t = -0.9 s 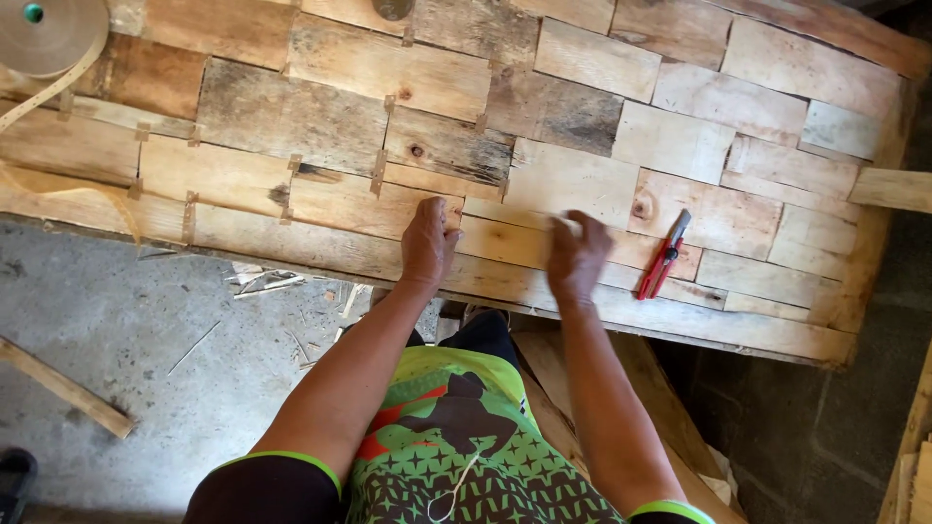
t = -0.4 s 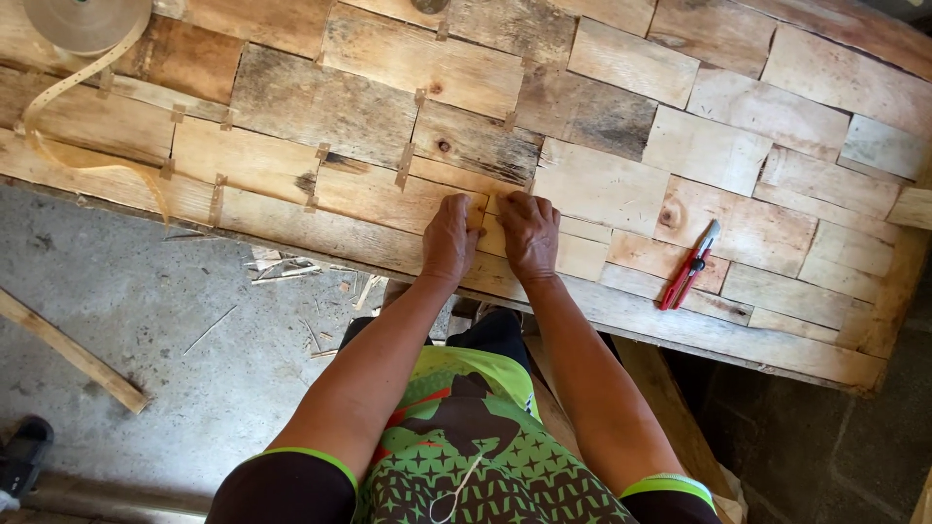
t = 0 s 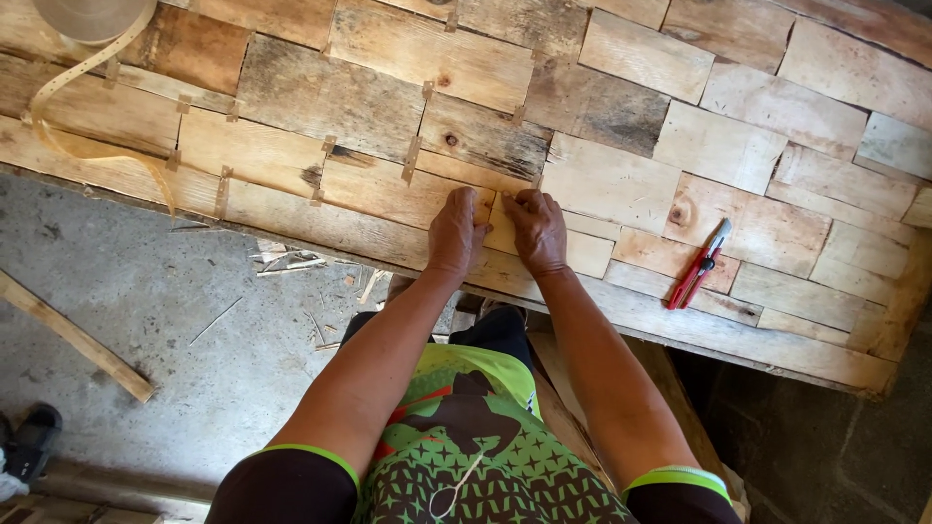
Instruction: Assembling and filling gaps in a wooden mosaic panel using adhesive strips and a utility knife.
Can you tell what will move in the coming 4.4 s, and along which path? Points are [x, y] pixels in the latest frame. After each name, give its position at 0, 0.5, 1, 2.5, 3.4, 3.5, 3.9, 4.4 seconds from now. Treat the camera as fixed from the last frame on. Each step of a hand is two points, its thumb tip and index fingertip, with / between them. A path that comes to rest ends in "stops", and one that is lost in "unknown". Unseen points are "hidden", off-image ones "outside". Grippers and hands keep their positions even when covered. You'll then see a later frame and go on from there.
left hand: [490, 226]/[474, 197] [498, 227]/[491, 193] [500, 216]/[499, 202] [493, 202]/[492, 215] [495, 199]/[493, 217] [498, 200]/[493, 221] [491, 219]/[469, 218] [498, 217]/[474, 169]
right hand: [515, 213]/[505, 197] [514, 216]/[512, 203] [519, 208]/[516, 189] [496, 194]/[504, 192] [493, 195]/[510, 175] [499, 192]/[520, 163] [497, 189]/[526, 166] [502, 183]/[525, 172]

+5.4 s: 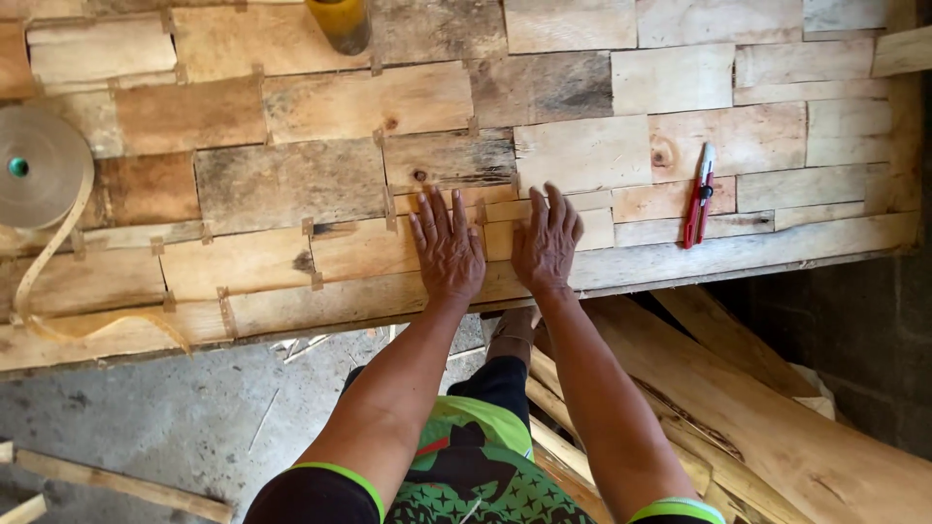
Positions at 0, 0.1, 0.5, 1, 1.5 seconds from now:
left hand: [474, 226]/[455, 186] [476, 229]/[458, 189] [498, 243]/[488, 199] [513, 237]/[497, 184] [501, 289]/[493, 233]
right hand: [517, 225]/[532, 189] [520, 222]/[549, 183] stops

